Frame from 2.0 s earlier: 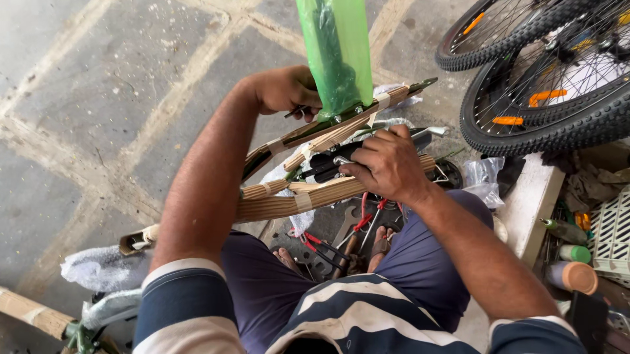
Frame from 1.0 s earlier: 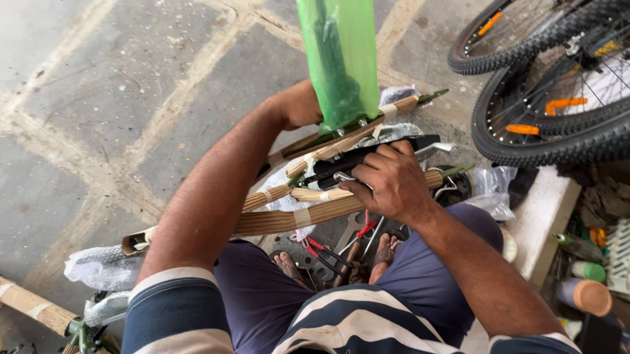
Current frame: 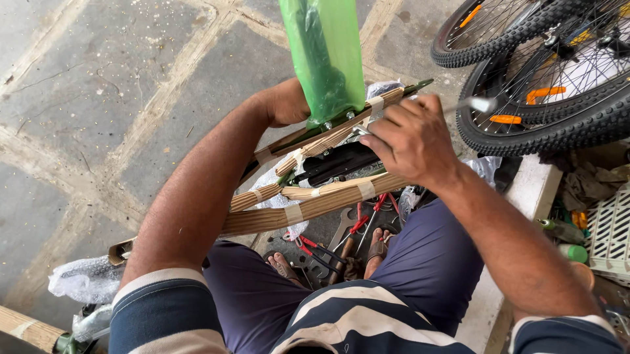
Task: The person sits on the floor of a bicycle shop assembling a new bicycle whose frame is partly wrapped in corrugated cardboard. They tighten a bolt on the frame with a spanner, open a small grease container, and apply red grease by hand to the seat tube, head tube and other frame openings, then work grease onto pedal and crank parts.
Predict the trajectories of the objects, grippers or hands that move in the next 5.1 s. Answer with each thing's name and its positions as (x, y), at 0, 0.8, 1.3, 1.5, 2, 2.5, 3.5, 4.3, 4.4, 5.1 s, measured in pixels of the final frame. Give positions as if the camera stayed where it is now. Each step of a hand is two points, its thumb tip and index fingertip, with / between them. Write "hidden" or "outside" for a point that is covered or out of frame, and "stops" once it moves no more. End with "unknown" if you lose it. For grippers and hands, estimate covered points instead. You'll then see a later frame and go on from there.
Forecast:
cardboard-wrapped green bicycle frame: (290, 179) (282, 181) (278, 183) (278, 182) (279, 183) (278, 181) stops
silver offset ring spanner: (428, 116) (421, 73) (422, 72) (373, 119) (374, 121) (377, 127) (396, 112) (371, 119) (381, 124) (421, 68)
right hand: (362, 138)/(372, 133) (359, 124)/(377, 120) (356, 121)/(372, 119) (342, 120)/(356, 122) (346, 118)/(351, 118) (346, 127)/(354, 129) (354, 122)/(365, 120) (344, 121)/(354, 123) (349, 126)/(359, 126) (362, 112)/(372, 114)

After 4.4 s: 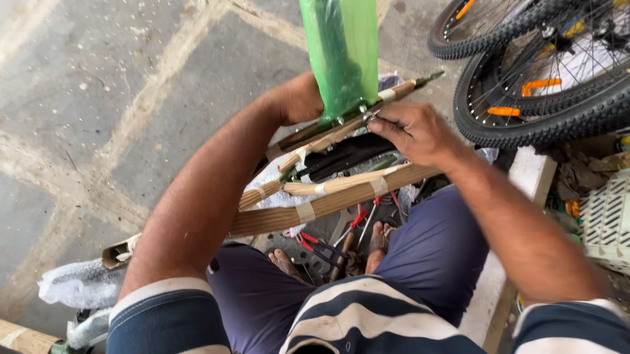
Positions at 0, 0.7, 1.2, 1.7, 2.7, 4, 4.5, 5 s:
silver offset ring spanner: (399, 123) (441, 66) (441, 70) (440, 66) (439, 82) (422, 95) (433, 78) (442, 73)
left hand: (352, 105)/(360, 84) (352, 108)/(361, 92) (347, 106)/(358, 92) (348, 104)/(356, 92) (345, 108)/(354, 92) (344, 100)/(354, 83) (359, 92)/(367, 84) (360, 97)/(366, 89)
right hand: (367, 125)/(375, 125) (378, 111)/(389, 113) (376, 115)/(386, 112) (377, 116)/(388, 113) (370, 116)/(384, 114) (365, 117)/(372, 110) (369, 117)/(395, 107) (378, 118)/(401, 109)

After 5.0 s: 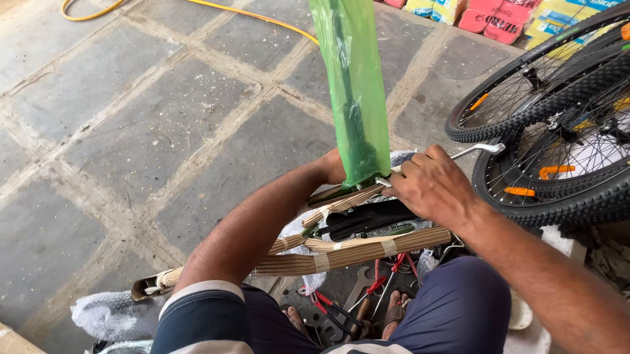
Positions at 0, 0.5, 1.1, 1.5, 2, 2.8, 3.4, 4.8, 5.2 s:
cardboard-wrapped green bicycle frame: (311, 234) (313, 235) (311, 230) (313, 237) (311, 240) (313, 244) (317, 259) (320, 274) (323, 242)
silver offset ring spanner: (443, 162) (440, 174) (443, 166) (440, 182) (449, 177) (454, 186) (458, 223) hidden (605, 269)
left hand: (377, 174)/(382, 168) (379, 174)/(385, 165) (376, 174)/(380, 167) (377, 175)/(383, 167) (377, 183)/(382, 174) (376, 186)/(380, 177) (388, 189)/(392, 184) (408, 261)/(387, 227) (349, 246)/(342, 225)
right hand: (389, 193)/(410, 187) (390, 195)/(402, 191) (390, 190)/(419, 182) (391, 200)/(408, 189) (391, 202)/(432, 194) (392, 209)/(430, 197) (396, 254)/(432, 240) unknown

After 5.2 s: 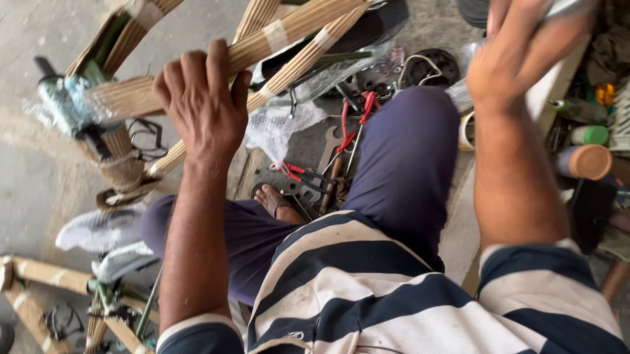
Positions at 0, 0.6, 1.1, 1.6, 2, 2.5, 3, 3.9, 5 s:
cardboard-wrapped green bicycle frame: (212, 79) (204, 90) (201, 99) (229, 97) (213, 77) (145, 69) (161, 47) (141, 53) (165, 37)
left hand: (247, 75)/(218, 45) (257, 77)/(221, 40) (250, 119)/(232, 112) (222, 85)/(211, 82) (225, 77)/(213, 77) (130, 107)/(46, 101) (108, 73)/(56, 59) (173, 80)/(76, 3) outside/(162, 14)
right hand: outside (418, 127)/(434, 120) (426, 56)/(447, 38) (379, 69)/(393, 63) unknown

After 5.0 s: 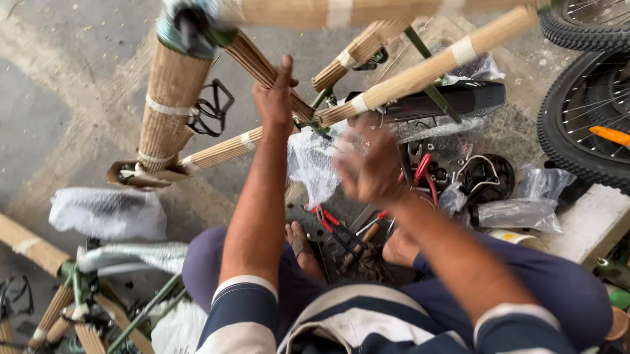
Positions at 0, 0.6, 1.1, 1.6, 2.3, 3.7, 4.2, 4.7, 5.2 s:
cardboard-wrapped green bicycle frame: (271, 79) (265, 34) (264, 50) (233, 132) stops
small cream grease container: hidden hidden hidden hidden hidden hidden hidden outside (390, 246)
green container lid: hidden hidden hidden hidden hidden hidden hidden outside (406, 239)
left hand: (286, 53)/(286, 66) outside outside/(266, 0) outside/(243, 4) (273, 225)/(266, 182) (238, 225)/(225, 205) (318, 259)/(311, 241) (359, 265)/(357, 240) (384, 267)/(382, 226)
right hand: (329, 160)/(338, 139) (307, 164)/(314, 143) (305, 159)/(317, 147) (312, 173)/(314, 139) unknown

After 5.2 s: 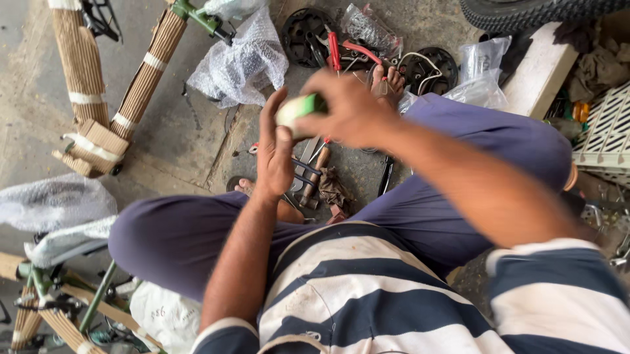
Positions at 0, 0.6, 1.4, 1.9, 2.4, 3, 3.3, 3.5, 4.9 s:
small cream grease container: (293, 114) (260, 120) (268, 128) (262, 125) (266, 110) (271, 113) (270, 117) (270, 117) (275, 121)
green container lid: (312, 105) (273, 121) (279, 129) (276, 126) (303, 125) hidden hidden hidden (299, 120)
left hand: (283, 129)/(281, 96) (243, 113)/(264, 111) (253, 109)/(276, 115) (235, 108)/(263, 111) (274, 110)/(260, 98) (245, 101)/(273, 97) (255, 110)/(271, 101) (276, 127)/(267, 101) (259, 86)/(242, 86)
right hand: (303, 123)/(313, 96) (264, 131)/(273, 121) (280, 141)/(273, 112) (275, 140)/(270, 105) (295, 129)/(295, 106) (305, 106)/(280, 91) (302, 127)/(273, 108) (298, 145)/(281, 117) (440, 53)/outside

